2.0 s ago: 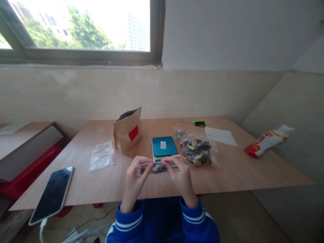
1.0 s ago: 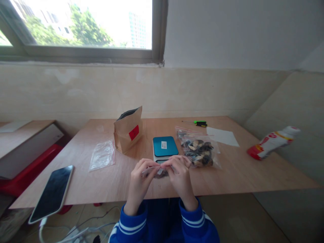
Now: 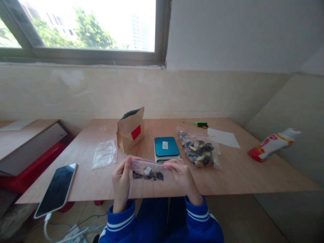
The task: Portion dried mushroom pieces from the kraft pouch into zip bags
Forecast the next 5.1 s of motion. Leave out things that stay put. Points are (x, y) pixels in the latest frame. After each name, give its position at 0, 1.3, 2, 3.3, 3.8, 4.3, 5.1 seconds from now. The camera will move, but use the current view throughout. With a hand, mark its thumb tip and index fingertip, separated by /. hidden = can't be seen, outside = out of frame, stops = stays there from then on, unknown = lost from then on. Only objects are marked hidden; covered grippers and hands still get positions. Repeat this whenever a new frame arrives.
filled clear zip bag: (148, 171) (205, 150) stops
kraft pouch with red label: (131, 132) (131, 132) (133, 132) (147, 150) (144, 147) (143, 142) (139, 142)
left hand: (130, 159)/(134, 168) (121, 156)/(127, 151) (128, 120)/(129, 120) (152, 170)/(154, 162) (145, 160)/(145, 154) (138, 142)/(139, 142) (132, 146)/(132, 145)
right hand: (166, 164)/(161, 167) (200, 147)/(204, 141) (177, 139)/(174, 129) unknown

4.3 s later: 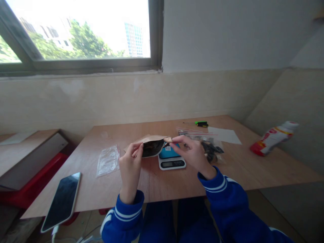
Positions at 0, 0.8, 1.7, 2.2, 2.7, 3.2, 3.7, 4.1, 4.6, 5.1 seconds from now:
kraft pouch with red label: (147, 145) (143, 146) (140, 144) (143, 150) (142, 148) (142, 145) stops
dark dried mushroom pieces: hidden hidden hidden hidden hidden (154, 152) (172, 143) (172, 148) (164, 154) (172, 150)
left hand: (143, 146)/(143, 146) (137, 150)/(136, 149) (145, 151)/(145, 149) (155, 156)/(156, 152) (151, 153)/(151, 152) (147, 150)/(147, 149) (142, 146)/(142, 147) stops
right hand: (172, 143)/(170, 142) (170, 141)/(171, 141) (154, 153)/(152, 161) unknown

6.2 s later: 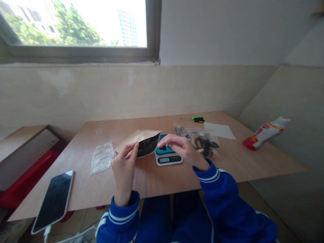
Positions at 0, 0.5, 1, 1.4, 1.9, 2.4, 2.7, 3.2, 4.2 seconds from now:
long dried mushroom slice: hidden hidden hidden (148, 146) (155, 126) (167, 132) (161, 138) (160, 140) (160, 140)
left hand: (138, 146)/(138, 145) (155, 155)/(155, 151) (149, 152)/(149, 150) (142, 147)/(141, 146) (141, 135)/(141, 136) (132, 126)/(132, 129) (133, 127)/(132, 129) (133, 128)/(133, 131) (136, 133)/(136, 135)

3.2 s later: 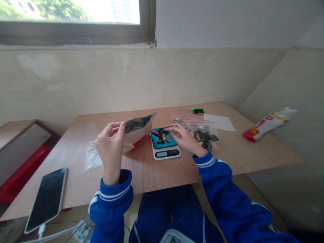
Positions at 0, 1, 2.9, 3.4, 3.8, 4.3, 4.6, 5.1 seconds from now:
kraft pouch with red label: (136, 133) (139, 136) (131, 144) (135, 144) (133, 144) (138, 141) (133, 140) (131, 135)
brown dried mushroom pieces: hidden hidden hidden hidden hidden hidden (140, 136) (172, 124)
left hand: (125, 122)/(125, 125) (128, 128)/(129, 130) (140, 148)/(141, 142) (146, 151)/(148, 144) (137, 150)/(137, 144) (128, 140)/(129, 138) (126, 133)/(127, 133) (119, 131)/(119, 130)
right hand: (171, 132)/(165, 130) (174, 216)/(171, 217) unknown

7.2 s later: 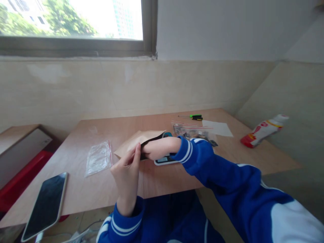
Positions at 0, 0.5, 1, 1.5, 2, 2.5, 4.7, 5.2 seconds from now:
kraft pouch with red label: (136, 143) (139, 148) (136, 147) (139, 147) (141, 145) (144, 143) (134, 148) (133, 147)
left hand: (139, 148)/(139, 145) (152, 157)/(154, 151) (142, 151)/(143, 149) (139, 152)/(139, 150) (139, 150)/(139, 148) (133, 144)/(134, 143) (143, 151)/(145, 149) (144, 148)/(146, 147)

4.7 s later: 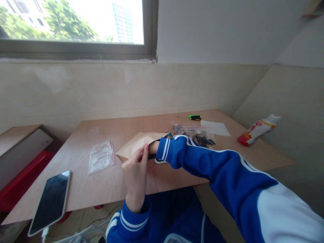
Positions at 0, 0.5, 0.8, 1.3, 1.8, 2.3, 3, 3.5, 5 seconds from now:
kraft pouch with red label: (138, 144) (137, 144) (140, 142) (134, 136) (127, 123) (129, 126) stops
empty clear zip bag: (101, 157) (101, 157) (101, 157) (101, 157) (101, 157) (105, 155) (160, 152) (152, 146) (152, 151)
left hand: (146, 148)/(147, 147) (147, 146)/(148, 145) (140, 142)/(138, 141) (130, 143)/(121, 135) (122, 138)/(116, 129) (113, 156)/(111, 158) (157, 164)/(160, 167) (142, 148)/(145, 150) (144, 149)/(147, 154)

